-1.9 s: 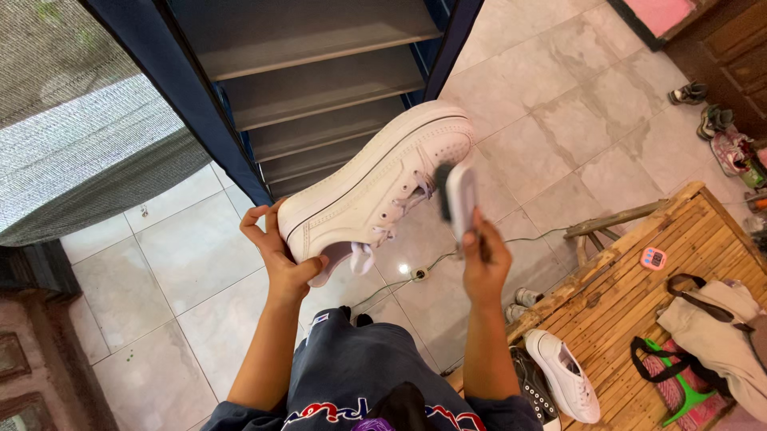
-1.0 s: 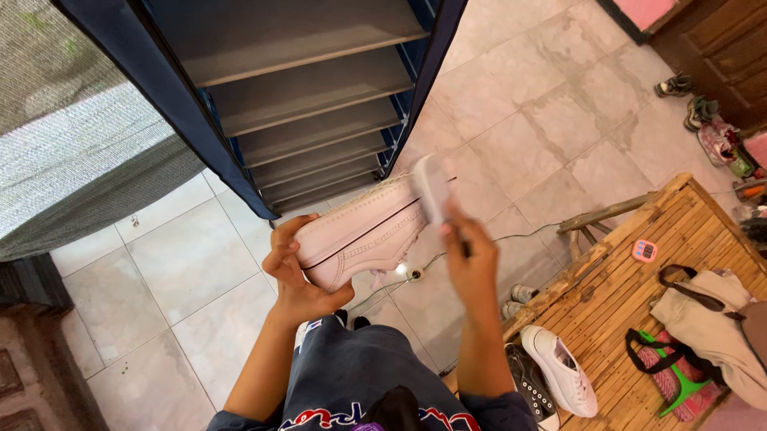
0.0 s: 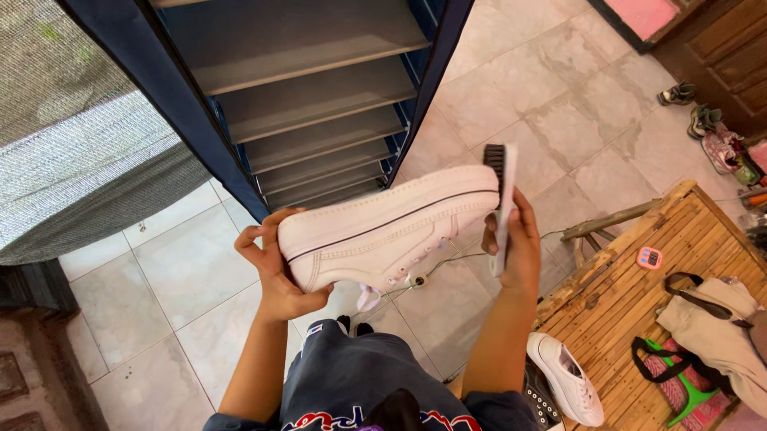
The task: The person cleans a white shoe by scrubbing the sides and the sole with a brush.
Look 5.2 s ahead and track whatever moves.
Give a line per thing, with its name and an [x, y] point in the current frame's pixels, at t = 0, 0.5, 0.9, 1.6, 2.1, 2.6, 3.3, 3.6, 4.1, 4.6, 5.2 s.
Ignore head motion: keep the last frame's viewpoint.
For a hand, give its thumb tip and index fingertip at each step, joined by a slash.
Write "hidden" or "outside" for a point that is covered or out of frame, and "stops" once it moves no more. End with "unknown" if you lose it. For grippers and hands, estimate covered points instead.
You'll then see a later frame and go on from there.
white sneaker: [386, 227] [387, 227] [419, 238] [430, 236] [392, 215] [405, 209] [427, 236] [425, 239] [403, 227] [379, 232] [372, 227]
white shoe brush with black bristles: [502, 198] [532, 205] [533, 200] [579, 229] [520, 226] [425, 264] [464, 253] [472, 243] [461, 241] [418, 233] [404, 237]
left hand: [327, 282]/[268, 230] [344, 280]/[286, 249] [367, 294]/[350, 289] [372, 317]/[348, 210] [375, 287]/[332, 215] [395, 273]/[355, 207] [410, 291]/[386, 224] [402, 300]/[383, 229] [381, 298]/[355, 229] [372, 293]/[332, 228] [373, 281]/[333, 222]
right hand: [516, 212]/[509, 189] [511, 207]/[506, 193] [520, 202]/[505, 184] [545, 230]/[539, 214] [495, 238]/[504, 226] [450, 308]/[451, 261] [478, 298]/[482, 264] [485, 280]/[492, 248] [477, 278]/[480, 244] [440, 270]/[440, 235] [423, 276]/[424, 239]

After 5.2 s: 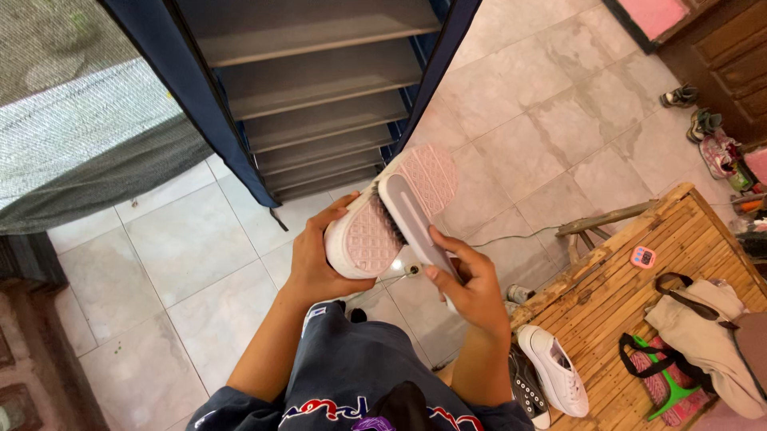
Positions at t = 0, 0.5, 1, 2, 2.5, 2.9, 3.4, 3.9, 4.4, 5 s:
white sneaker: [381, 218] [398, 215] [391, 209] [380, 208] [388, 221] [390, 239] [390, 237] [389, 239] [390, 239] [378, 225]
white shoe brush with black bristles: [411, 230] [404, 258] [412, 285] [438, 240] [435, 221] [422, 226] [423, 227] [426, 232] [470, 209] [489, 209]
left hand: [379, 272]/[343, 210] [383, 279]/[355, 217] [389, 271]/[346, 207] [367, 273]/[321, 207] [375, 282]/[342, 215] [376, 293]/[352, 227] [374, 294]/[347, 229] [371, 300]/[347, 231] [364, 298]/[334, 234] [349, 296]/[306, 225]
right hand: [429, 270]/[432, 233] [430, 301]/[426, 260] [440, 326]/[431, 285] [455, 280]/[459, 248] [448, 262]/[454, 229] [442, 267]/[444, 235] [443, 269]/[446, 240] [444, 272]/[447, 236] [478, 237]/[488, 209] [497, 240]/[505, 212]

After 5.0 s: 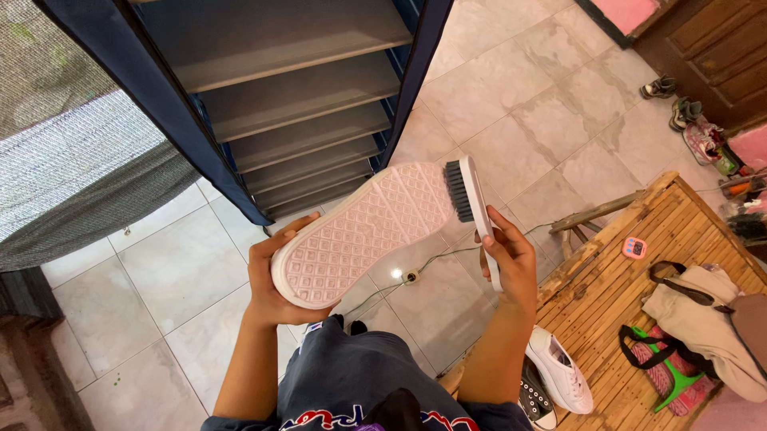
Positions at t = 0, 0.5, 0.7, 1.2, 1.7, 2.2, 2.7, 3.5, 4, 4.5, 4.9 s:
white sneaker: [363, 231] [365, 239] [374, 247] [377, 246] [361, 229] [349, 219] [366, 236] [367, 229] [369, 235] [369, 238] [354, 223]
white shoe brush with black bristles: [473, 208] [483, 212] [473, 215] [452, 213] [474, 216] [462, 227] [426, 238] [442, 210] [436, 211] [419, 219] [418, 230]
left hand: [340, 303]/[291, 236] [339, 305]/[295, 241] [343, 311]/[311, 244] [349, 303]/[321, 237] [334, 297]/[291, 234] [333, 285]/[279, 233] [351, 291]/[312, 231] [352, 286]/[312, 227] [357, 289]/[320, 228] [359, 288]/[323, 228] [346, 279]/[299, 222]
right hand: [483, 238]/[490, 209] [491, 237]/[499, 211] [482, 239]/[488, 212] [467, 240]/[473, 211] [484, 242]/[491, 215] [476, 256]/[484, 225] [447, 271]/[445, 237] [449, 239]/[459, 210] [444, 242]/[454, 213] [431, 253]/[438, 219] [433, 265]/[435, 231]

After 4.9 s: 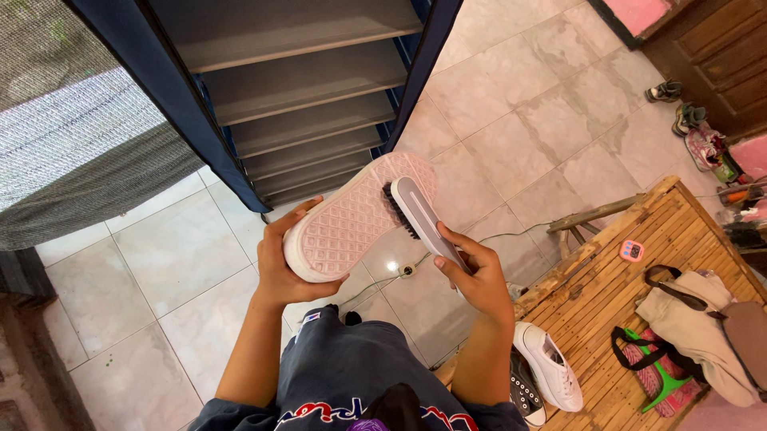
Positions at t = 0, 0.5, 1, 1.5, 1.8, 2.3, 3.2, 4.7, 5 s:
white sneaker: [358, 215] [340, 202] [372, 248] [328, 202] [357, 234] [348, 221] [372, 229] [355, 197] [378, 198]
white shoe brush with black bristles: [422, 225] [432, 244] [442, 218] [445, 235] [451, 221] [454, 221] [410, 216] [432, 205] [443, 210]
left hand: [348, 272]/[303, 213] [328, 262]/[276, 206] [348, 303]/[326, 232] [317, 264]/[261, 213] [331, 303]/[297, 227] [329, 280]/[289, 217] [362, 278]/[332, 217] [345, 251]/[296, 201] [359, 251]/[315, 199]
right hand: [435, 260]/[439, 226] [453, 280]/[455, 246] [452, 251]/[460, 217] [460, 270]/[464, 236] [464, 254]/[471, 221] [468, 250]/[471, 220] [425, 250]/[430, 216] [435, 239]/[446, 212] [455, 244]/[462, 219]

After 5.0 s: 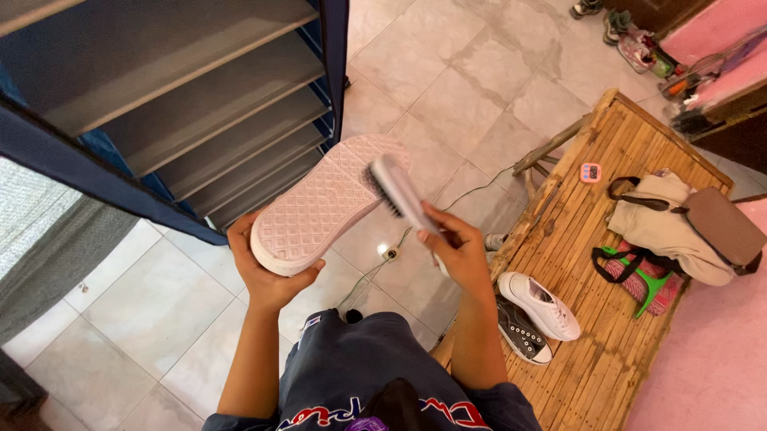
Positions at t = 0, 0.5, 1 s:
white sneaker: [328, 204] [361, 206] [352, 222]
white shoe brush with black bristles: [401, 201] [449, 200] [403, 223]
left hand: [319, 261]/[261, 217] [349, 265]/[300, 212] [344, 284]/[296, 225]
right hand: [419, 233]/[423, 206] [453, 232]/[465, 206] [424, 252]/[419, 230]

